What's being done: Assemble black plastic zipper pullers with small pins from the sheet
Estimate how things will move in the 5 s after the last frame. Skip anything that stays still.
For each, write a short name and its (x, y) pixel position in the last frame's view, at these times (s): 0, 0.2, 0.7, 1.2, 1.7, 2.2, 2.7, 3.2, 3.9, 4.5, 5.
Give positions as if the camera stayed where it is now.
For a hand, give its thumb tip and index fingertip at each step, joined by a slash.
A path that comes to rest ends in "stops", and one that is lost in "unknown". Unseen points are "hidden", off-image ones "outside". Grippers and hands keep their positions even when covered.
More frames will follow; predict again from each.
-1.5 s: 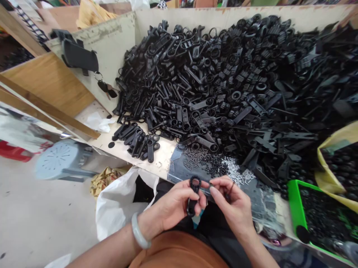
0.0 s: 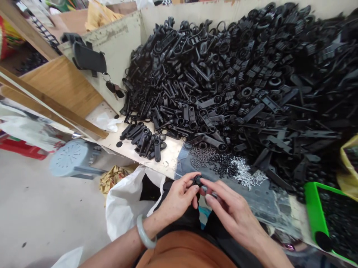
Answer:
black plastic puller with ring end: (196, 183) (197, 182) (198, 180) (198, 180) (197, 179) (189, 173) (203, 175) (191, 166) (195, 167) (203, 179) (205, 182)
left hand: (203, 185)/(202, 175) (201, 184)/(202, 174) (201, 184)/(202, 174) (202, 182)/(202, 175) (199, 184)/(201, 174) (197, 165)/(192, 161) (196, 164)/(206, 163) (196, 168)/(194, 159) (205, 172)/(201, 166) (211, 185)/(215, 175) (207, 189)/(213, 179)
right hand: (211, 195)/(200, 181) (219, 194)/(205, 179) (213, 192)/(201, 186) (212, 191)/(202, 186) (216, 193)/(205, 193) (243, 137)/(238, 133) (237, 149)/(235, 147) (213, 181)/(209, 173) (206, 191)/(200, 187) (206, 182)/(205, 169) (204, 188)/(200, 174)

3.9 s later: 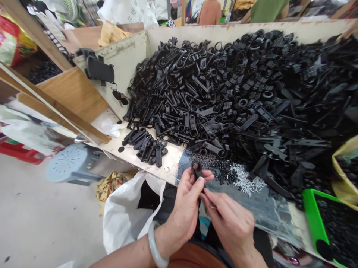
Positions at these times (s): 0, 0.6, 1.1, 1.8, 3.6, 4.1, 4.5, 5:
black plastic puller with ring end: (196, 173) (204, 185) (206, 188) (209, 195) (162, 154) stops
black plastic puller with ring end: hidden hidden hidden hidden hidden hidden (175, 124) (205, 189)
left hand: (206, 177)/(203, 172) (213, 190)/(216, 181) (209, 194)/(215, 184) (206, 199)/(215, 194) (166, 160)/(166, 148) (163, 133)/(162, 135) (177, 129)/(173, 132) (209, 199)/(206, 186)
right hand: (207, 196)/(201, 192) (208, 187)/(206, 175) (206, 193)/(202, 180) (207, 197)/(203, 183) unknown

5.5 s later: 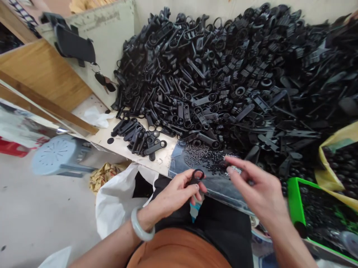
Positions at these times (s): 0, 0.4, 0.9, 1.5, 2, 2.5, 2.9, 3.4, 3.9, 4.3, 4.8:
black plastic puller with ring end: (195, 179) (200, 182) (200, 185) (202, 187) (204, 190) (187, 184) (186, 193) (186, 197) (186, 199) (185, 171) (186, 166)
left hand: (203, 188)/(206, 179) (207, 191)/(212, 181) (206, 194)/(212, 185) (212, 195)/(214, 185) (209, 193)/(214, 187) (197, 194)/(193, 175) (199, 197)/(195, 196) (199, 200)/(197, 196) (200, 202)/(198, 201) (188, 173)/(185, 178) (186, 168)/(184, 173)
right hand: (229, 167)/(225, 157) (214, 182)/(209, 175) (214, 183)/(211, 176) (212, 188)/(211, 180) (213, 192)/(213, 179) (197, 184)/(193, 173) (195, 184)/(189, 175) (194, 190)/(188, 179) (195, 191)/(188, 182) (215, 170)/(211, 169) (205, 163)/(204, 166)

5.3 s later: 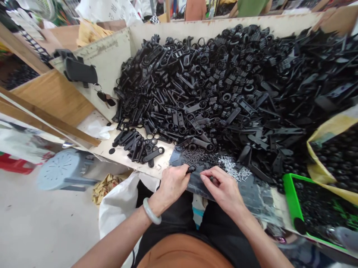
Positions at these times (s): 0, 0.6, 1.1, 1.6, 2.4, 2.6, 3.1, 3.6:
black plastic puller with ring end: (190, 170) (181, 172) (181, 174) (183, 173) (189, 188) (190, 188) (193, 184) (189, 180)
left hand: (187, 173)/(188, 176) (195, 172)/(190, 178) (194, 174)/(189, 180) (197, 173)/(191, 182) (195, 194)/(200, 185) (195, 203)/(198, 191) (192, 199)/(197, 191) (195, 183)/(195, 185)
right hand: (203, 176)/(200, 179) (198, 172)/(194, 172) (196, 174)/(193, 175) (198, 175)/(197, 178) (203, 181)/(201, 180) (200, 185)/(197, 182) (199, 185)/(198, 189) (200, 187)/(191, 184)

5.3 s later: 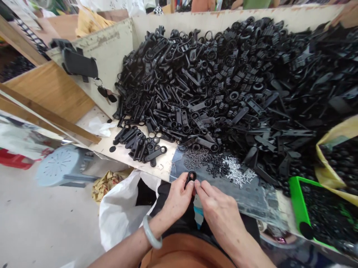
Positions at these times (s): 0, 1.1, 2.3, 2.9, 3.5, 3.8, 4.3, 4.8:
black plastic puller with ring end: (190, 179) (197, 174) (191, 180) (197, 178) (205, 190) (207, 195) (211, 189) (217, 184)
right hand: (208, 192)/(195, 187) (237, 137)/(236, 138) (216, 204)/(211, 193) (208, 199)/(206, 191) (206, 193)/(204, 189) (199, 196)/(205, 207) (214, 189)/(209, 185) (213, 183)/(209, 180)

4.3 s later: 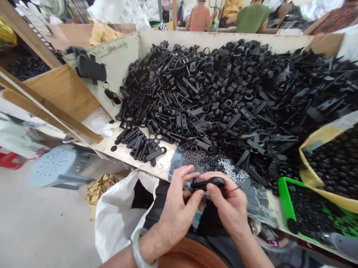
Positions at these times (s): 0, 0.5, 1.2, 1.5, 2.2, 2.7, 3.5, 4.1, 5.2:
black plastic puller with ring end: (208, 183) (213, 179) (201, 185) (197, 185) (164, 151) (164, 152) stops
black plastic puller with ring end: hidden hidden hidden hidden hidden (183, 144) (195, 183) (191, 185) (195, 189)
left hand: (201, 190)/(195, 168) (204, 187)/(208, 196) (208, 198)/(207, 174) (207, 198)/(207, 179) (163, 156)/(164, 154) (162, 156)/(163, 150) (196, 175)/(197, 170) (192, 171)/(201, 174) (202, 177)/(209, 176)
right hand: (210, 184)/(206, 181) (209, 178)/(206, 177) (197, 190)/(196, 195) (195, 189)/(193, 192) (186, 154)/(183, 150) (188, 143)/(189, 144) (196, 188)/(193, 184) (221, 143)/(214, 140) (210, 182)/(207, 179)

